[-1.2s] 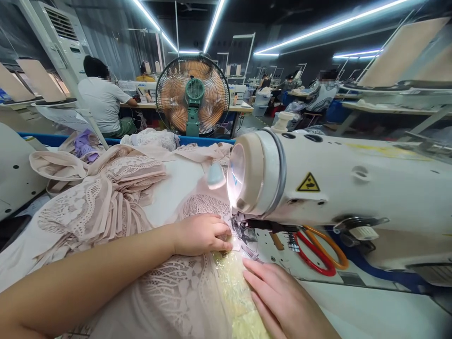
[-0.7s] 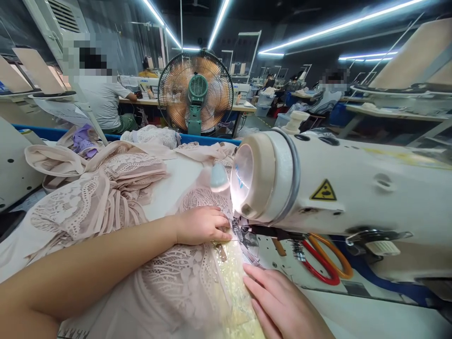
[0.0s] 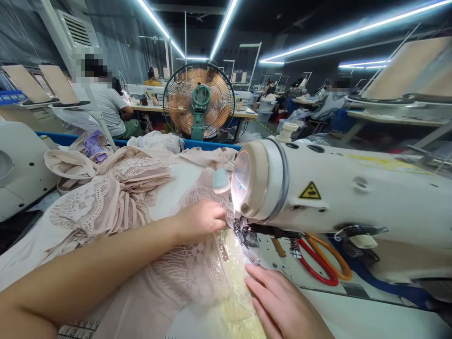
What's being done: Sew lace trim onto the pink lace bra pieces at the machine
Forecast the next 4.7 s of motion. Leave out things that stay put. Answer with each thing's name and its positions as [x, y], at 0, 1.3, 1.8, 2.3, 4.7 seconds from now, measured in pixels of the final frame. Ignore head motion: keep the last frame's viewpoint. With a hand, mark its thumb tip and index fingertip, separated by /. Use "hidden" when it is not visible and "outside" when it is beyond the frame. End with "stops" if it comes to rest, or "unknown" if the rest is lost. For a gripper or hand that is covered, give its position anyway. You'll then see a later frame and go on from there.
pink lace bra piece: [189, 259] [214, 288] [219, 284] [215, 277] [222, 234]
left hand: [223, 226]/[223, 230] [211, 267]/[225, 246] [221, 265]/[228, 241] unknown
right hand: [259, 298]/[244, 278] [251, 283]/[238, 263] [251, 272]/[238, 251] [250, 269]/[240, 252] [255, 283]/[242, 252]

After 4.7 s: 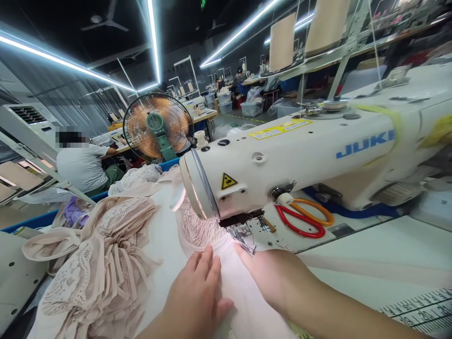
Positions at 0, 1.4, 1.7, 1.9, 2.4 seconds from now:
pink lace bra piece: [215, 243] [202, 225] [201, 222] [201, 218] [197, 213]
left hand: [232, 301]/[218, 259] outside/[257, 314] [243, 319]/[249, 297] [234, 299]/[243, 284] [220, 270]/[232, 265]

